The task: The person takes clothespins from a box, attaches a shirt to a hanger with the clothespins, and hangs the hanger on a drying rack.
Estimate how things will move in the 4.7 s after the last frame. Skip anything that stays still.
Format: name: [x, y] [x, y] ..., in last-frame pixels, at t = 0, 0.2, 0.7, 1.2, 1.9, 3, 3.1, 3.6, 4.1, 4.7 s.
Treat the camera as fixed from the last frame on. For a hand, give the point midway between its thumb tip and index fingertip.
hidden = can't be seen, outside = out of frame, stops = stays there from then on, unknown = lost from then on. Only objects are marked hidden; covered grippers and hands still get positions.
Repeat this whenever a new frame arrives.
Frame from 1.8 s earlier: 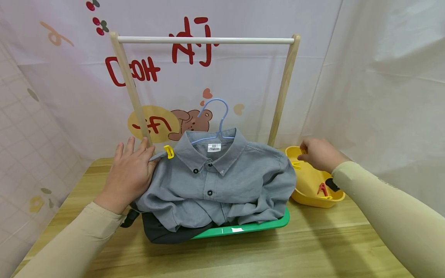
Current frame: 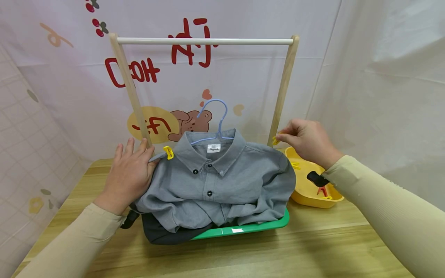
yellow clothespin: [275, 141] [272, 141] [263, 142] [257, 143] [256, 145] [257, 143] stops
right hand: [281, 140] [278, 139] [269, 140] [265, 142] [261, 144] [260, 142] [260, 142] [261, 138] [264, 143] [264, 144]

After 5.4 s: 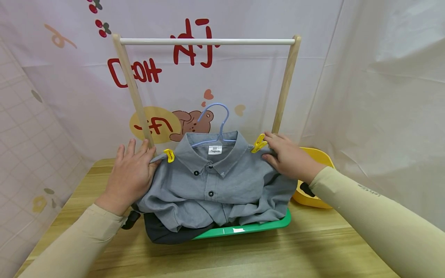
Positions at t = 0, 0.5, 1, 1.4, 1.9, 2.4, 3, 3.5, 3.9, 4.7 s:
gray shirt on blue hanger: [216, 181] [216, 181] [216, 181] [216, 181] [216, 181] [216, 181] [222, 179] [233, 178] [248, 176] [265, 175]
yellow clothespin: [259, 144] [259, 144] [259, 144] [259, 144] [259, 144] [259, 144] [273, 141] [293, 140] [312, 138] [335, 135]
left hand: [155, 155] [155, 155] [156, 155] [156, 155] [156, 156] [156, 155] [151, 152] [143, 157] [143, 162] [153, 168]
right hand: [264, 147] [263, 151] [264, 148] [265, 149] [265, 150] [265, 150] [276, 147] [295, 145] [313, 144] [336, 142]

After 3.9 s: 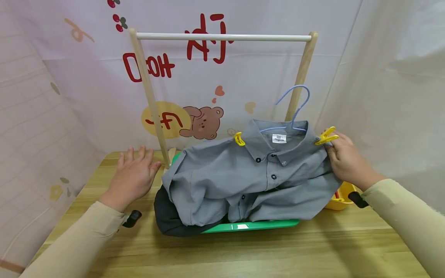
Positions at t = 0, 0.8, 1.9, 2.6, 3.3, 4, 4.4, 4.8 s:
gray shirt on blue hanger: [259, 173] [276, 173] [274, 175] [274, 175] [273, 176] [273, 174] stops
yellow clothespin: [326, 137] [349, 134] stops
green basket with dark clothes: [231, 195] [231, 195] [231, 195] [232, 194] [230, 195] [215, 191] [203, 192] [197, 191]
left hand: [156, 156] [164, 163] [175, 166] [174, 170] [170, 171] [157, 165] [149, 167] [141, 164]
right hand: [325, 143] [350, 142] [348, 144] [347, 143] [347, 144] stops

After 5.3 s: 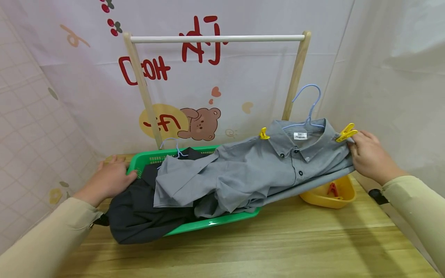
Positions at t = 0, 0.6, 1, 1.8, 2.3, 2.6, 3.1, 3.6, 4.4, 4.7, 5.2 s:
gray shirt on blue hanger: [273, 170] [277, 167] [278, 167] [282, 166] [286, 163] [290, 157] [292, 156] [289, 162] [288, 166] stops
yellow clothespin: [346, 133] [352, 131] [354, 130] [360, 125] [366, 120] [375, 115] [380, 112] [371, 118] stops
green basket with dark clothes: [190, 193] [186, 194] [182, 194] [176, 197] [174, 197] [173, 198] [171, 199] [166, 199] [165, 199] [160, 201] [150, 203]
left hand: [133, 168] [128, 170] [124, 170] [120, 172] [118, 174] [118, 176] [117, 175] [111, 174] [113, 181] [108, 176] [99, 174]
right hand: [350, 141] [356, 140] [359, 138] [367, 131] [373, 129] [383, 129] [390, 127] [381, 133] [379, 134] [379, 133] [376, 132]

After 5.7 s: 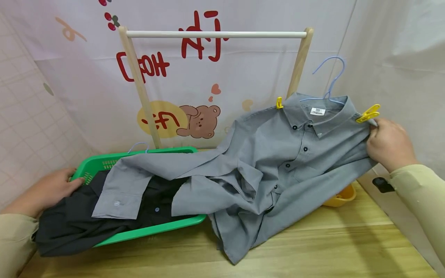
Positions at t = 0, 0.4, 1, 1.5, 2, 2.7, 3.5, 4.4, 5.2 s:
yellow clothespin: [369, 114] [372, 115] [372, 114] [373, 113] [371, 113] [367, 113] [361, 112] [355, 111] [351, 113]
left hand: [78, 180] [79, 181] [77, 165] [88, 152] [137, 166] [149, 149] [186, 128] [235, 147] [225, 157]
right hand: [378, 128] [382, 128] [383, 128] [383, 127] [382, 127] [379, 126] [372, 123] [366, 122] [362, 120]

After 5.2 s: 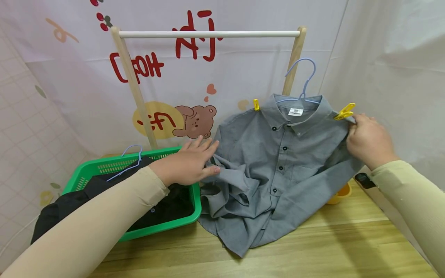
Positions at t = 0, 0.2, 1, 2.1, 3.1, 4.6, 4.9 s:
gray shirt on blue hanger: [279, 168] [278, 168] [276, 168] [267, 169] [260, 169] [238, 162] [230, 155]
yellow clothespin: [345, 112] [343, 112] [338, 112] [322, 114] [311, 112] [276, 103] [266, 96]
left hand: [221, 157] [213, 158] [214, 171] [200, 154] [142, 117] [145, 122] [146, 123]
right hand: [356, 118] [354, 118] [348, 118] [333, 125] [322, 126] [292, 122] [281, 115]

